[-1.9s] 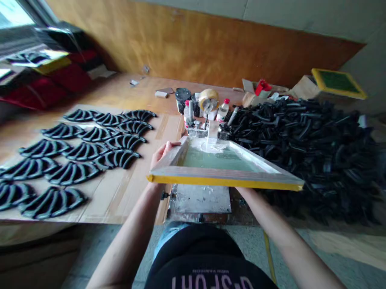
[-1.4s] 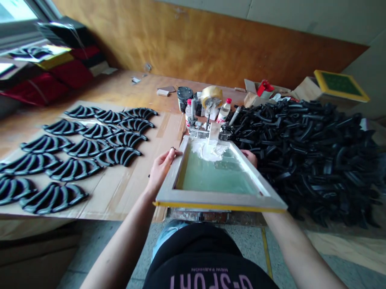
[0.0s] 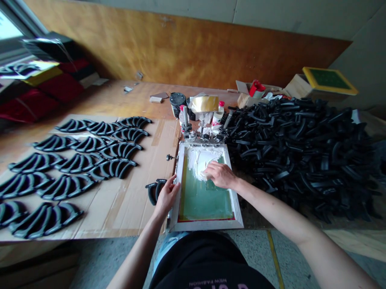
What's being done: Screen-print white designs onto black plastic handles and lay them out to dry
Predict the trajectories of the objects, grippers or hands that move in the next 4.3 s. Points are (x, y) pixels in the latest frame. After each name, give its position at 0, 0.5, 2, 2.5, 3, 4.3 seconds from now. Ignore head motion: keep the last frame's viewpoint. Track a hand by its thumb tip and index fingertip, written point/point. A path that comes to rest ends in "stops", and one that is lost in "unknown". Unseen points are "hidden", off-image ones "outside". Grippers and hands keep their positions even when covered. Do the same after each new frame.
aluminium printing screen with yellow edge: (206, 186) (214, 159) (209, 143) (208, 185) stops
small wooden squeegee: (206, 172) (217, 136) (217, 136) (217, 136) (214, 154) (214, 139)
left hand: (181, 183)/(177, 176) (167, 147)/(173, 143) (164, 142)/(175, 151) (169, 171)/(177, 168) (180, 183)/(177, 176) (172, 173)/(174, 171)
right hand: (207, 174)/(203, 174) (233, 150)/(232, 147) (207, 175)/(204, 169) (231, 157)/(230, 152) (213, 155)/(212, 155) (216, 140)/(215, 128)

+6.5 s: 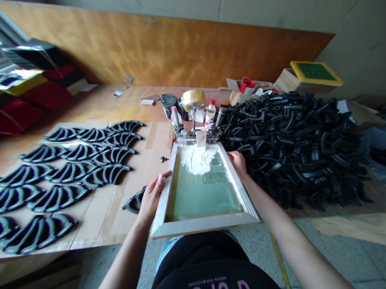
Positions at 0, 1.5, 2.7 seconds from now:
aluminium printing screen with yellow edge: (202, 185) hidden (196, 148)

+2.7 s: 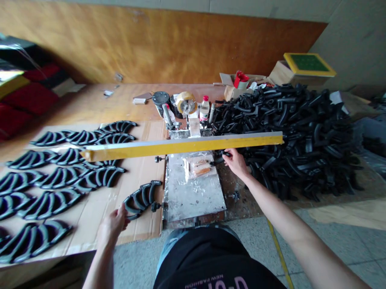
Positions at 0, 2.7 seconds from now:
aluminium printing screen with yellow edge: (190, 146) (183, 157)
left hand: (128, 203)/(128, 213) (198, 169)/(196, 169)
right hand: (223, 156)/(222, 153) (243, 143)/(243, 146)

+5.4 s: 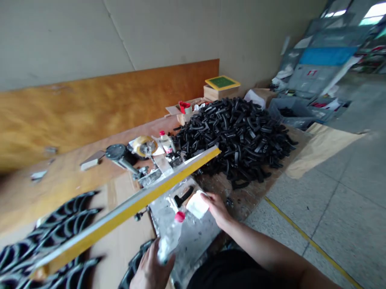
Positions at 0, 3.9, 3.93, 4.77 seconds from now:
clear bottle with red cap: (171, 238) (132, 166) stops
left hand: (169, 251)/(165, 238) (137, 240)/(129, 239) (140, 241)/(133, 240) (152, 257)/(146, 260)
right hand: (200, 194)/(198, 200) (175, 201)/(174, 205) (175, 201)/(174, 205) unknown

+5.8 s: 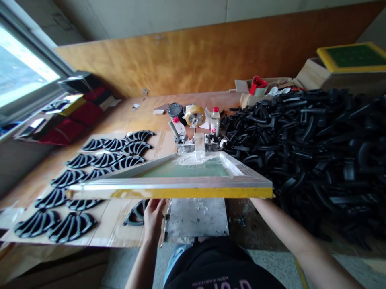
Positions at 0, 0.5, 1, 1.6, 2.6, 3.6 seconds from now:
aluminium printing screen with yellow edge: (187, 173) (164, 172) (171, 170) (163, 170) (188, 204) (196, 202)
small wooden squeegee: (200, 143) (200, 143) (200, 143) (200, 143) (200, 143) (193, 188)
curved black plastic handle: hidden (200, 180) (229, 182) (239, 189) hidden hidden
left hand: (165, 198)/(164, 197) (143, 169)/(146, 168) (142, 167)/(143, 161) (141, 166)/(145, 162) (146, 191)/(157, 186) (170, 200)/(171, 191)

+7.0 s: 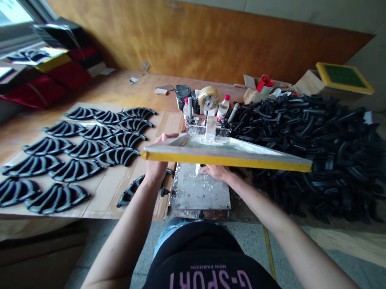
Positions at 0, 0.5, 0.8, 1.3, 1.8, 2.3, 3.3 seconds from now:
aluminium printing screen with yellow edge: (217, 150) (219, 148) (216, 158) (206, 177) (206, 178) (209, 178) (233, 129)
small wooden squeegee: (211, 127) (211, 127) (211, 127) (210, 139) (210, 158) (212, 131) hidden
curved black plastic handle: (204, 167) hidden hidden hidden hidden hidden (146, 203)
left hand: (167, 137)/(177, 138) (169, 138)/(175, 136) (168, 144)/(175, 142) (182, 174)/(178, 167) (182, 175)/(179, 169) (176, 166)/(177, 163) (137, 199)/(150, 204)
right hand: (204, 170)/(202, 161) (199, 178)/(197, 165) (224, 167)/(222, 167) (209, 143)/(207, 137) (211, 162)/(209, 164) (212, 136)/(210, 123) (153, 202)/(151, 195)

